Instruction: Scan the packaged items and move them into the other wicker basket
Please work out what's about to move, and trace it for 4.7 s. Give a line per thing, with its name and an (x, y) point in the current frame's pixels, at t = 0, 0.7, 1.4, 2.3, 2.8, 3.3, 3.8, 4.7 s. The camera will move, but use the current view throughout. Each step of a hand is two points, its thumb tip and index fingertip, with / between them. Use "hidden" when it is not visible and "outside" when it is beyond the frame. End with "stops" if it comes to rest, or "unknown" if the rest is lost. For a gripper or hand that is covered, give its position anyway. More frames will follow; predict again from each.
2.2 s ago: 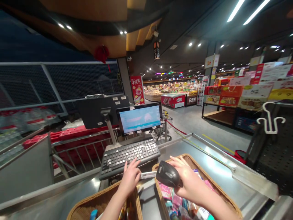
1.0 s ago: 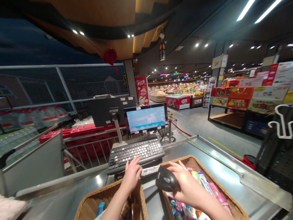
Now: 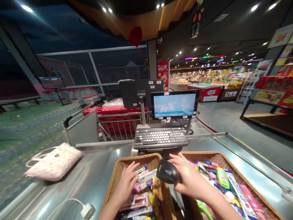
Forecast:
black barcode scanner: (168, 172) (188, 165) (258, 168) (253, 165) (239, 162) (208, 152) (185, 147) (171, 156)
white candy stick with blue ends: (147, 177) (139, 173) stops
green candy pack: (223, 178) (223, 178) (223, 178) (213, 170) (207, 165) (179, 141) (164, 136) (149, 145)
left hand: (137, 176)/(139, 182) (153, 176)/(155, 173) (220, 166)/(229, 161) unknown
right hand: (181, 184)/(165, 168) (200, 178)/(185, 160) (268, 183)/(250, 162) (264, 181)/(247, 160) (248, 177)/(233, 154) (221, 167)/(204, 150) (197, 161)/(185, 151) (180, 169)/(168, 159)

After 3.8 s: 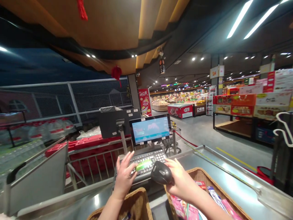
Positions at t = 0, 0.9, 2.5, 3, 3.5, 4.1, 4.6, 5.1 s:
black barcode scanner: (162, 174) (148, 188) (192, 183) (204, 178) (202, 174) (200, 171) (193, 165) (175, 168)
green candy pack: (144, 165) (128, 182) hidden hidden hidden hidden hidden hidden
small pink-purple candy pack: hidden hidden hidden hidden hidden (193, 197) (180, 173) (160, 164)
left hand: (134, 169)/(137, 168) (117, 188)/(121, 185) unknown
right hand: (173, 187)/(161, 178) (158, 203)/(146, 192) (203, 200)/(191, 187) (213, 192)/(202, 180) (211, 187)/(200, 175) (208, 183)/(199, 173) (199, 177)/(190, 165) (185, 181)/(174, 169)

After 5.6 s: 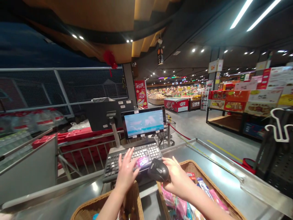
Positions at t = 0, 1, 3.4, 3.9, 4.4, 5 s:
black barcode scanner: (158, 170) (139, 186) (181, 174) (185, 171) (184, 171) (180, 167)
small pink-purple candy pack: (142, 162) (124, 174) hidden hidden hidden hidden
flat pink candy packet: (168, 197) hidden hidden (180, 199) (179, 196) (163, 168)
left hand: (136, 166)/(139, 160) (117, 180)/(121, 173) unknown
right hand: (166, 183)/(157, 175) (150, 202)/(138, 188) (190, 188)/(179, 169) (193, 185)/(184, 171) (193, 186)/(182, 169) (184, 180)/(178, 164)

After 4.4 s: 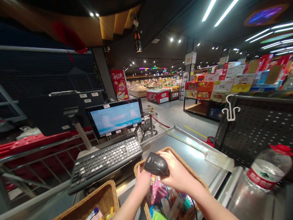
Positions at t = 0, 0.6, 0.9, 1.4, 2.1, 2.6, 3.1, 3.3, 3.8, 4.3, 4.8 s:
black barcode scanner: (156, 164) (153, 160) (147, 164) (138, 170) (115, 191) outside outside (110, 201) (159, 164) (165, 155) (164, 153)
flat pink candy packet: (156, 185) (138, 165) (126, 163) (113, 169) (82, 199) outside outside outside stops
left hand: (154, 183)/(156, 175) (127, 163)/(128, 168) (112, 163)/(115, 168) (98, 169)/(102, 174) (63, 204)/(69, 209) outside outside outside/(89, 219) (151, 175)/(153, 168) unknown
right hand: (164, 177)/(154, 163) (156, 172)/(151, 158) (151, 176)/(144, 163) (147, 183)/(135, 170) (127, 204)/(111, 191) outside outside (120, 219)/(109, 204) (165, 177)/(156, 163) (170, 166)/(164, 152) (170, 164)/(163, 151)

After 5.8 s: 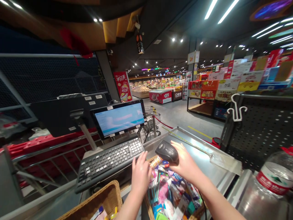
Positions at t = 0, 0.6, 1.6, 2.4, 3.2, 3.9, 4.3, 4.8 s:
black barcode scanner: (167, 152) (144, 165) (117, 189) outside (156, 175) (183, 157) (183, 154) (171, 154)
multicolored striped candy roll: (155, 163) (122, 157) (93, 182) outside hidden hidden hidden hidden
blue and red gum pack: (167, 167) (167, 167) (167, 167) (167, 167) hidden hidden (169, 162) (153, 159)
left hand: (149, 167)/(151, 169) (113, 167)/(116, 167) (81, 196)/(85, 197) outside (150, 194)/(150, 177) (180, 181)/(182, 167) (167, 166)/(168, 166) (146, 161)/(148, 159)
right hand: (170, 163)/(165, 150) (153, 177)/(141, 165) (130, 202)/(114, 192) outside (165, 190)/(152, 171) (189, 168)/(180, 153) (187, 165)/(181, 150) (177, 165)/(170, 152)

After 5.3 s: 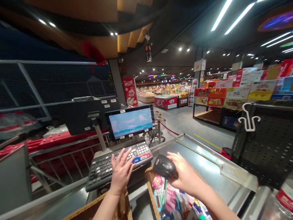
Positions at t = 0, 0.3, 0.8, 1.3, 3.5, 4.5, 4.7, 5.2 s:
black barcode scanner: (165, 167) (158, 172) (146, 180) (126, 200) (185, 170) (153, 178) (146, 179) (138, 186)
blue and red gum pack: (141, 158) (134, 161) (122, 171) (109, 197) outside stops
long silver-white candy stick: hidden hidden hidden hidden hidden (136, 167) (131, 164) (122, 170)
left hand: (134, 163)/(136, 158) (126, 167)/(128, 161) (111, 179)/(114, 172) (93, 208)/(98, 201) unknown
right hand: (174, 180)/(162, 166) (166, 186)/(155, 176) (156, 194)/(142, 178) (139, 214)/(125, 203) (192, 185)/(183, 167) (163, 192)/(149, 177) (158, 193)/(143, 177) (151, 200)/(135, 184)

